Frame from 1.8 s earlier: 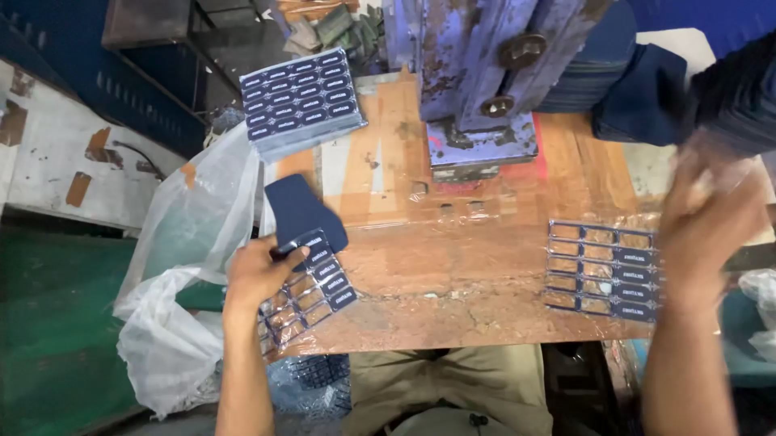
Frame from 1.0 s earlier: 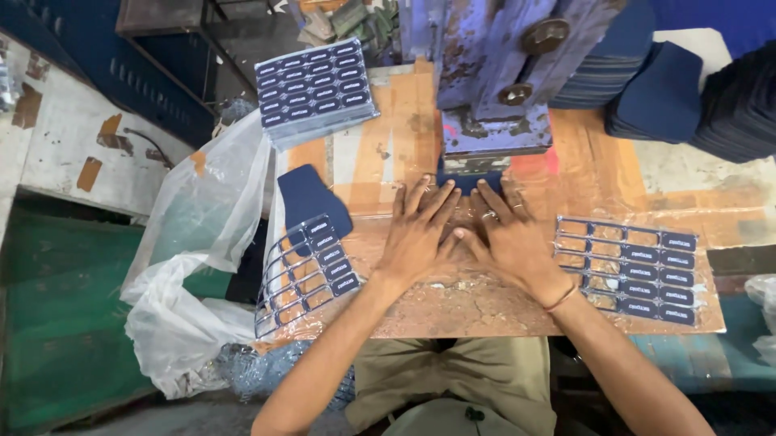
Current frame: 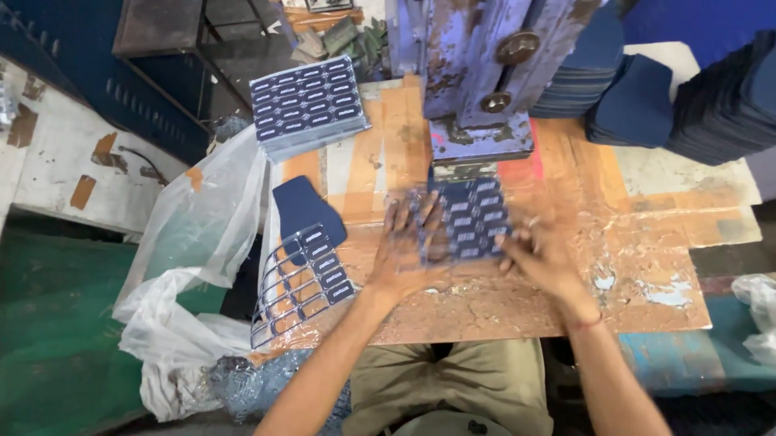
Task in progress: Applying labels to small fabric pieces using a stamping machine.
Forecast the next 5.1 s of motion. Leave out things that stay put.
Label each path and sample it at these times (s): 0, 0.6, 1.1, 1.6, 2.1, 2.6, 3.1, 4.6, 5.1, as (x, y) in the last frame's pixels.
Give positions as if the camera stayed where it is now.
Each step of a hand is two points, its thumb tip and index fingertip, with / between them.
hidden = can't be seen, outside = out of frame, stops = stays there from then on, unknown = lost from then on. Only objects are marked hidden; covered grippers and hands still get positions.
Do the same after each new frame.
clear label sheet with one column of navy labels: (301, 286) (301, 286) (301, 286) (278, 309) (414, 300) (421, 346) (602, 269) (619, 266) (619, 266)
clear label sheet with two columns of navy labels: (449, 224) (444, 203) (447, 201) (444, 202) (444, 202) (444, 202) (444, 202) (307, 268) (311, 259)
navy fabric piece: (308, 216) (308, 216) (308, 216) (271, 236) (412, 227) (422, 249) (274, 257) hidden hidden
navy fabric piece: (451, 184) (454, 195) (454, 195) (454, 195) (454, 195) (454, 195) (454, 195) (296, 221) (298, 217)
navy fabric piece: (634, 99) (634, 99) (634, 99) (634, 99) (634, 99) (634, 99) hidden (554, 195) (461, 186)
left hand: (447, 256)/(439, 204) (435, 232)/(436, 206) (434, 232)/(437, 206) (285, 257)/(258, 250) (425, 236)/(429, 239) (429, 251)/(426, 241) (280, 253)/(285, 247) (297, 259)/(273, 243) (453, 235)/(443, 194)
right hand: (496, 242)/(496, 210) (491, 218)/(503, 176) (490, 217)/(504, 179) (531, 273)/(530, 257) (446, 261)/(443, 239) (490, 347)/(486, 342) (640, 227)/(633, 225) (575, 261)/(565, 243) (467, 236)/(475, 192)

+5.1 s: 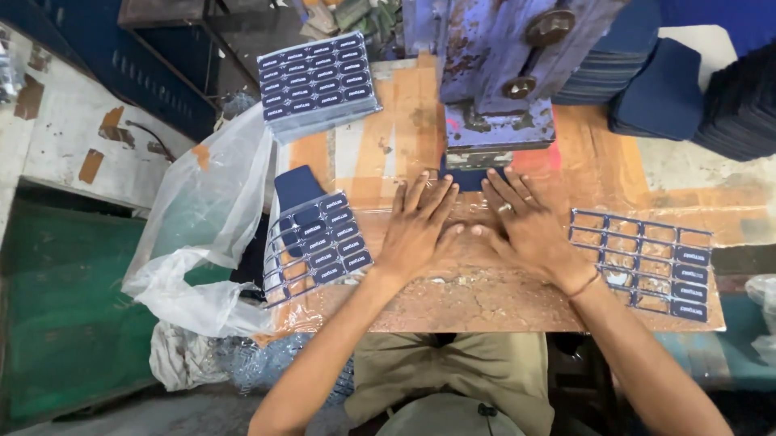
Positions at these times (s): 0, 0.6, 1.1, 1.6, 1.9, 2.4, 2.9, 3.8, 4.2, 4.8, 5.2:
clear label sheet with one column of navy labels: (639, 266) (664, 279) (401, 231) (423, 190) (424, 192) (423, 189) (422, 193) (422, 193) (422, 193) (424, 207) (422, 223)
clear label sheet with two columns of navy labels: (315, 247) (315, 247) (315, 247) (315, 247) (315, 247) (315, 247) (282, 272) (447, 364) (563, 219) (585, 245) (622, 252)
navy fabric piece: (304, 203) (304, 203) (304, 203) (304, 203) (304, 203) (304, 203) (258, 224) (441, 254) (355, 245) hidden hidden
navy fabric piece: (473, 178) (465, 184) (469, 181) (469, 181) (469, 181) (469, 181) (469, 181) (469, 181) (469, 181) (457, 181) (430, 159)
left hand: (461, 228)/(452, 185) (457, 233)/(445, 194) (465, 241)/(446, 190) (446, 224)/(444, 192) (448, 226)/(445, 193) (450, 227)/(447, 194) (281, 248)/(257, 239) (454, 227)/(434, 257) (406, 267)/(402, 230) (456, 182)/(419, 148) (425, 199)/(413, 191)
right hand: (476, 229)/(487, 184) (718, 300)/(720, 306) (453, 236)/(443, 225) (480, 204)/(486, 186) (479, 208)/(485, 188) (479, 205)/(485, 185) (519, 270)/(518, 250) (491, 405)/(487, 400) (617, 237)/(626, 227) (647, 245)/(665, 235) (660, 151)/(693, 116)

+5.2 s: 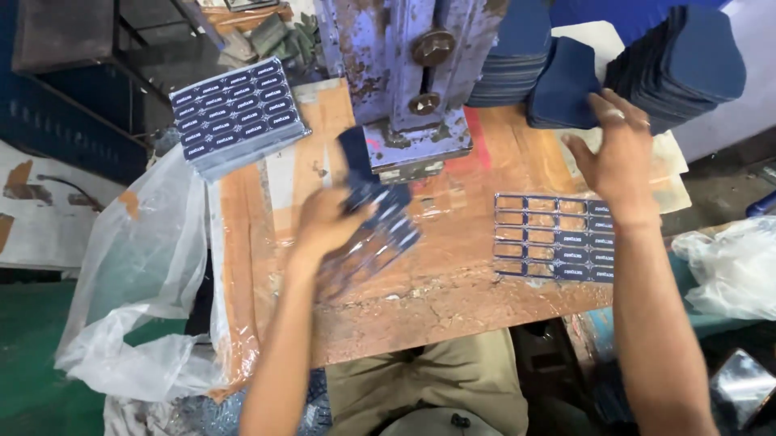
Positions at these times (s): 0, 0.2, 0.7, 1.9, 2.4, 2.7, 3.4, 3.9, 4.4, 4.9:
clear label sheet with one column of navy labels: (367, 240) (276, 316) (251, 301) (251, 301) (251, 301) (251, 301) (251, 301) (263, 319) (363, 300) (369, 329)
clear label sheet with two columns of navy labels: (558, 239) (558, 239) (558, 239) (496, 249) (393, 182) (391, 183) stops
navy fabric piece: (367, 176) (275, 243) (264, 239) (264, 239) (264, 239) (264, 239) (264, 239) (255, 266) (373, 242) (381, 253)
navy fabric piece: (565, 81) (557, 87) (419, 215) (403, 187) stops
left hand: (369, 215)/(357, 209) (278, 286)/(263, 288) (352, 251)/(320, 213) (409, 244)/(392, 201) (418, 252)/(406, 216) (411, 241)/(390, 200) (405, 255)/(384, 203) (269, 294)/(229, 267) (387, 243)/(388, 237) (383, 245)/(379, 239)
right hand: (573, 141)/(594, 108) (573, 132)/(578, 121) (435, 300)/(446, 245) (548, 244)/(543, 238) (444, 193)/(449, 160) (440, 192)/(452, 160) (443, 201)/(452, 166) (467, 286)/(459, 267) (397, 257)/(390, 241) (410, 382)/(412, 376)

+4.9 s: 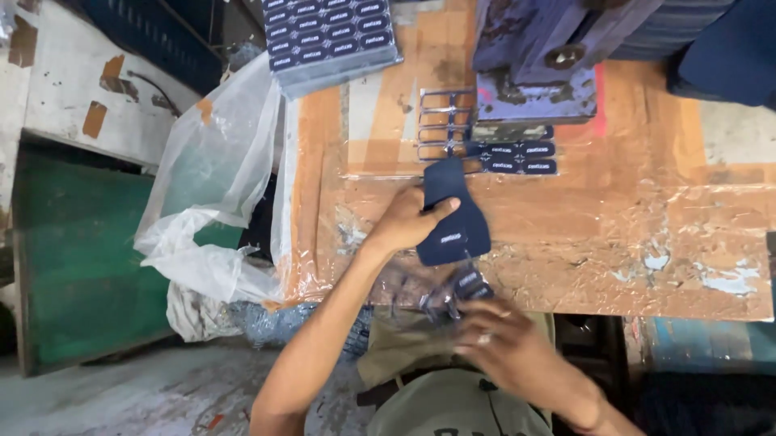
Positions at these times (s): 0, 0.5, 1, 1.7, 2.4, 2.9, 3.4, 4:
clear label sheet with one column of navy labels: (430, 294) (599, 225) (601, 221) (688, 247) (688, 247) (688, 247) (618, 244) (451, 145)
clear label sheet with two columns of navy labels: (485, 136) (485, 136) (485, 136) (373, 198) (328, 209) stops
navy fabric piece: (451, 214) (291, 229) hidden hidden hidden hidden hidden hidden
navy fabric piece: (503, 148) (503, 148) (503, 148) (353, 154) (317, 174) stops
navy fabric piece: (727, 51) (727, 51) (727, 51) (749, 36) (507, 146) (501, 147) stops
left hand: (454, 206)/(450, 198) (296, 218)/(289, 210) (444, 164)/(397, 102) (366, 198)/(355, 191) (489, 199)/(480, 150) (488, 201)/(480, 159) (486, 203)/(477, 158) (490, 219)/(479, 172)
right hand: (459, 354)/(463, 348) (677, 191)/(719, 169) (601, 239)/(609, 237) (729, 107)/(750, 79) (515, 197)/(528, 148) (520, 217)/(531, 172) (646, 300)/(645, 275) (517, 167)/(519, 148)

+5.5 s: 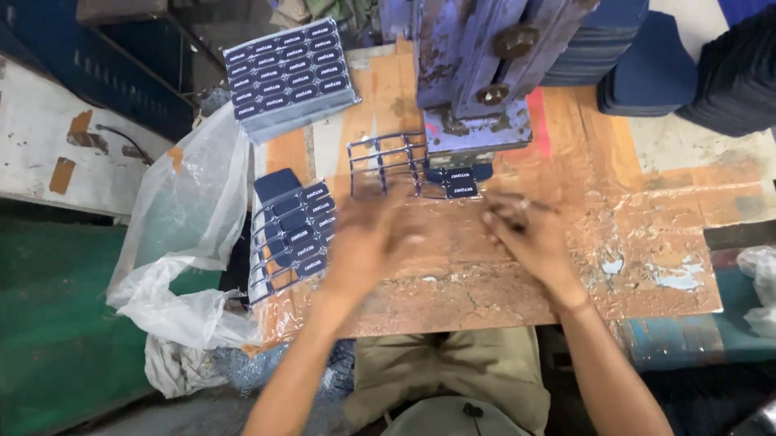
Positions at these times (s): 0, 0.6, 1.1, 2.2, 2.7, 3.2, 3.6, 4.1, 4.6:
clear label sheet with one column of navy labels: (412, 166) (412, 166) (412, 166) (403, 179) (387, 224) (352, 226) (292, 250) stops
clear label sheet with two columns of navy labels: (295, 240) (415, 284) (417, 328) (597, 238) (598, 232) (599, 222) (601, 207) (601, 207) (707, 245)
navy fabric piece: (284, 208) (390, 250) (423, 255) hidden hidden hidden hidden hidden hidden
navy fabric piece: (458, 174) (458, 174) (458, 174) (445, 168) (405, 177) (343, 184) (309, 202) stops
navy fabric piece: (651, 61) (651, 61) (651, 61) (651, 61) (567, 108) (503, 144) (463, 167) (466, 158) (459, 160)
left hand: (422, 240)/(400, 178) (417, 284)/(391, 242) (428, 222)/(432, 240) (447, 174)/(407, 119) (404, 205)/(386, 198) (357, 214)/(328, 199) (351, 222)/(302, 188) (461, 214)/(450, 172) (457, 216)/(440, 174)
right hand: (487, 219)/(485, 196) (448, 275)/(451, 265) (459, 349)/(462, 343) (651, 230)/(672, 212) unknown

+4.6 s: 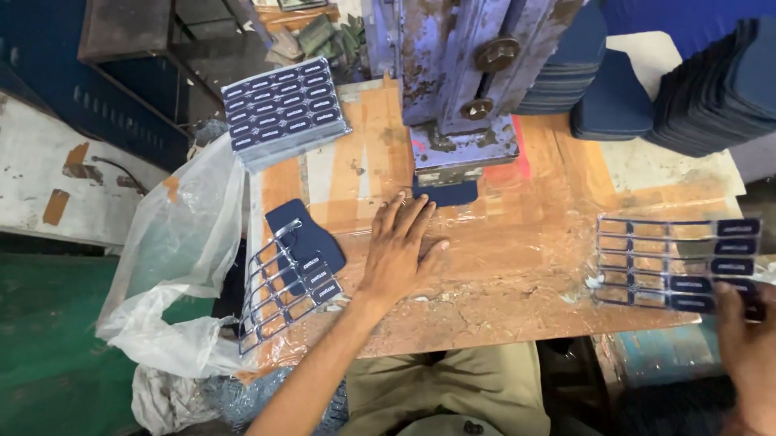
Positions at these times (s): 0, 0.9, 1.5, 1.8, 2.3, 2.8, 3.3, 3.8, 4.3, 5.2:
clear label sheet with one column of navy labels: (286, 286) (286, 286) (286, 286) (286, 286) (292, 297) (334, 322) (444, 353) (537, 249) (591, 257) (591, 257)
clear label sheet with two columns of navy labels: (677, 266) (423, 175) (424, 179) (428, 175) (413, 179) (413, 179) (413, 179) (413, 179) (443, 161) (307, 262)
navy fabric piece: (303, 240) (303, 240) (303, 240) (303, 240) (313, 248) (362, 270) (369, 280) (212, 280) hidden hidden
navy fabric piece: (446, 191) (446, 193) (446, 193) (446, 193) (446, 193) (446, 193) (446, 193) (446, 193) (465, 150) (292, 242)
left hand: (446, 244)/(428, 205) (448, 247)/(422, 199) (444, 248)/(423, 203) (446, 244)/(426, 199) (326, 253)/(311, 238) (375, 249)/(354, 251) (383, 249)/(363, 250) (267, 281)/(248, 255) (454, 176)/(418, 124) (293, 278)/(277, 276)
right hand: (706, 290)/(709, 299) (479, 188)/(480, 171) (478, 192)/(478, 174) (482, 191)/(484, 173) (502, 259)/(500, 250) (384, 293)/(382, 279) (501, 344)/(498, 341) (600, 231)/(597, 224) (524, 205)/(535, 187) (619, 131)/(619, 128)

